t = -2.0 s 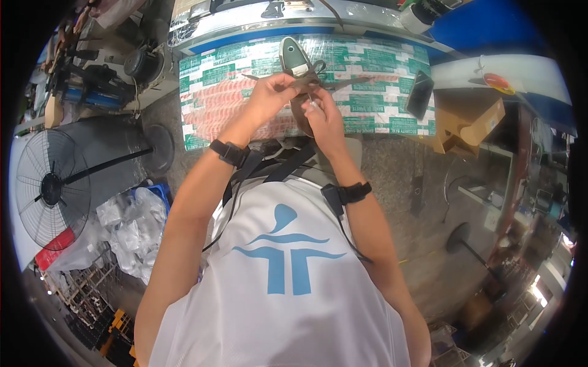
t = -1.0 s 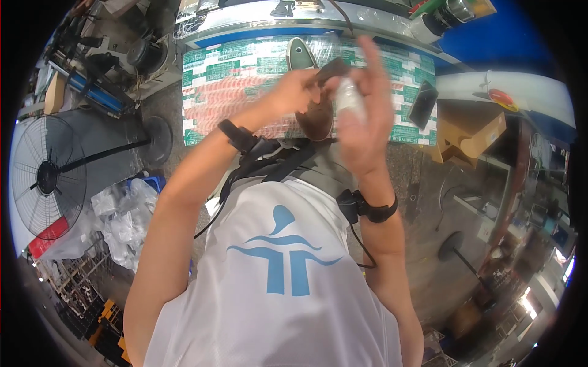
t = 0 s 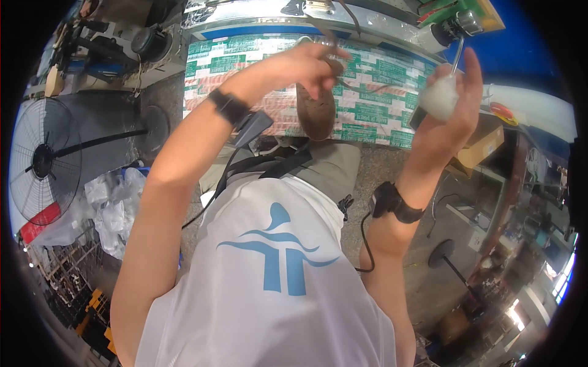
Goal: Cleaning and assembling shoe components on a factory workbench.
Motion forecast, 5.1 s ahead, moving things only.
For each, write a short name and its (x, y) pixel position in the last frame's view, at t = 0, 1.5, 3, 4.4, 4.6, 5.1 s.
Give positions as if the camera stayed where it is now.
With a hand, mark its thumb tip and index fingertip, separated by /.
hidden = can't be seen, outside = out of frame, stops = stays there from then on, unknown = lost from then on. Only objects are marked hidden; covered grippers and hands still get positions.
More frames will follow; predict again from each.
brown lace-up shoe on green last: (315, 99) (313, 93) (315, 86) outside stops
brown lace-up shoe on green last: hidden hidden (401, 21) (401, 21) (401, 21) (407, 43)
brown lace-up shoe on green last: hidden hidden outside outside outside (397, 42)
metal pick tool with white wrapped handle: (441, 95) (328, 110) (365, 147) hidden (342, 113) (342, 113)
left hand: (333, 70)/(347, 67) (321, 74)/(301, 49) (335, 99)/(307, 67) (324, 20)/outside (396, 25)/(422, 18) (379, 33)/(388, 11)
right hand: (469, 88)/(466, 56) (320, 115)/(336, 88) (367, 134)/(357, 119) (312, 125)/(330, 98) (300, 111)/(323, 90) (371, 67)/(337, 62)

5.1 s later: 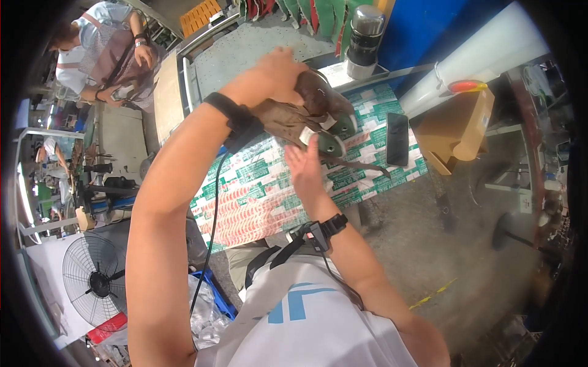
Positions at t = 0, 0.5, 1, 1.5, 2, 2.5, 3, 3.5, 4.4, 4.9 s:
brown lace-up shoe on green last: (323, 99) (317, 108) (243, 159) (237, 210) (225, 209) (233, 219) (233, 219) (231, 219) (225, 226) (224, 229)
brown lace-up shoe on green last: (296, 127) (311, 149) (301, 150) (299, 162) (253, 248) (280, 262) (248, 226) (247, 221) stops
metal pick tool with white wrapped handle: (313, 195) (313, 195) (313, 195) (313, 195) hidden hidden hidden (341, 187) (343, 215) (250, 227)
left hand: (301, 103)/(298, 70) (291, 128)/(285, 101) (224, 173)/(228, 159) (240, 235)/(229, 232) (250, 219)/(241, 193) (260, 186)/(263, 164) (203, 168)/(208, 178) (217, 188)/(220, 191) (227, 203)/(221, 170) (225, 202)/(222, 172)
right hand: (316, 137)/(295, 142) (314, 140)/(312, 146) (332, 125)/(339, 125) (338, 123)/(338, 118) (300, 204)/(300, 174) (320, 225)/(320, 197) (276, 188)/(286, 160) (337, 194)/(324, 173) (343, 197)/(323, 213) (243, 241)/(232, 214)

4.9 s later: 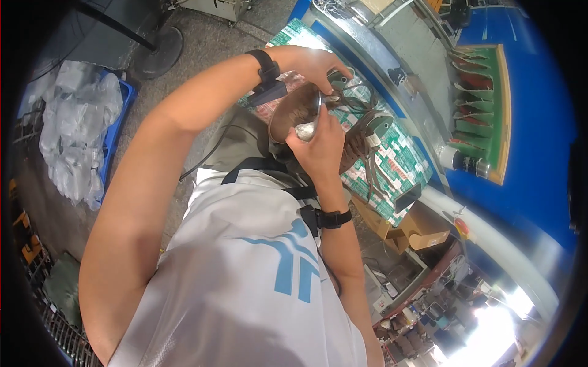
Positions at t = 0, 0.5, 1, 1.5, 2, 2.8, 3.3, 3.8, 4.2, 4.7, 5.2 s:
brown lace-up shoe on green last: (303, 106) (306, 106) (307, 99) (307, 108) (307, 108) (309, 109) (309, 109) (308, 109) (306, 105) (309, 104) (326, 96)
metal pick tool with white wrapped handle: (307, 128) (314, 130) (301, 116) (323, 142) (304, 191) (304, 186) (319, 146) (307, 169) (299, 134) (292, 135) (363, 170)
left hand: (325, 91)/(353, 77) (326, 95)/(354, 81) (327, 92)/(350, 80) (325, 97)/(352, 80) (326, 94)/(349, 76) (332, 98)/(351, 76) (331, 97)/(350, 76) (332, 96)/(351, 75) (326, 93)/(352, 78) (324, 94)/(351, 78) (318, 116)/(316, 76)
right hand: (296, 132)/(323, 107) (300, 132)/(317, 112) (289, 117)/(307, 96) (307, 141)/(332, 121) (289, 197)/(307, 169) (297, 188)/(320, 161) (307, 146)/(331, 122) (295, 170)/(323, 142) (288, 136)/(318, 107) (280, 136)/(309, 110) (349, 170)/(383, 153)

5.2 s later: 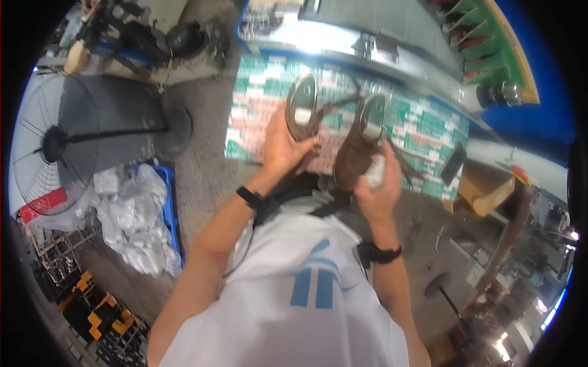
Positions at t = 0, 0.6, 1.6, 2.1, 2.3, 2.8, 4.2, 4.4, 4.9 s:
brown lace-up shoe on green last: (302, 117) outside hidden hidden hidden hidden hidden hidden hidden
brown lace-up shoe on green last: (359, 142) (359, 142) (362, 147) (346, 138) (351, 139) (357, 145) stops
metal pick tool with white wrapped handle: (375, 170) (406, 172) (381, 184) (371, 189) (359, 183) (378, 204) (326, 195) (378, 187) (369, 219)
left hand: (312, 137)/(287, 103) (274, 3)/outside (368, 154)/(386, 126) (352, 46)/(355, 48) (339, 78)/(341, 66) (371, 146)/(373, 141) (378, 118)/(374, 89) stops
right hand: (359, 178)/(386, 143) (401, 169)/(413, 159) (369, 189)/(385, 165) (363, 193)/(373, 170) (346, 186)/(365, 157) (369, 209)/(377, 188) (318, 203)/(322, 174) (363, 192)/(378, 166) (356, 222)/(374, 192)

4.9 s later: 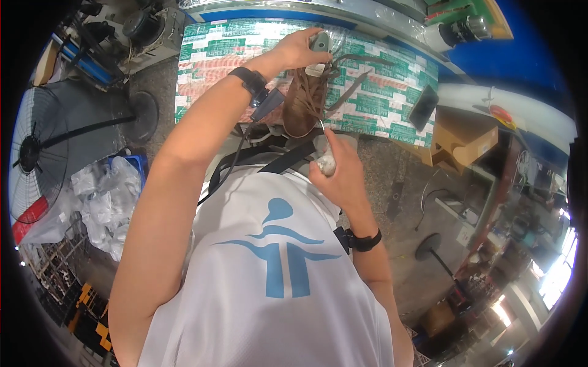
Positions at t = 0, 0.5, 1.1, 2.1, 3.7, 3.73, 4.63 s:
brown lace-up shoe on green last: (308, 87) (306, 87) (306, 88) (308, 85) outside outside outside
metal pick tool with white wrapped handle: (326, 161) (330, 148) (329, 121) (301, 120) (353, 113) stops
left hand: (330, 59)/(321, 31) (328, 57)/(317, 28) (330, 59)/(316, 28) (333, 60)/(319, 30) (259, 0)/outside outside (221, 106)/(203, 85)
right hand: (311, 167)/(328, 131) (317, 152)/(337, 122) (313, 125)/(333, 98) (292, 124)/(310, 88) (345, 111)/(361, 98) (344, 111)/(359, 99) (344, 110)/(357, 103)

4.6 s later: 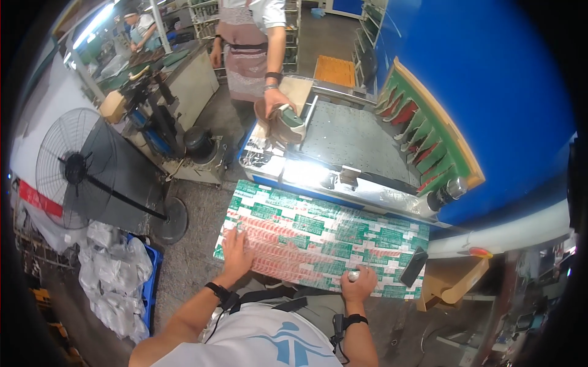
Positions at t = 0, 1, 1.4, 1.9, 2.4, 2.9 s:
metal pick tool with white wrapped handle: (353, 275) (362, 263) (358, 255) (361, 263) stops
left hand: (251, 251)/(242, 230) (244, 230)/(230, 219) (248, 206)/(235, 195) (242, 215)/(229, 203) (234, 217)/(225, 207) (238, 215)/(229, 201)
right hand: (348, 273)/(359, 267) (355, 261)/(370, 252) (351, 256)/(368, 246) (379, 167)/(383, 147) (455, 157)/(460, 150) (414, 168)/(415, 159)

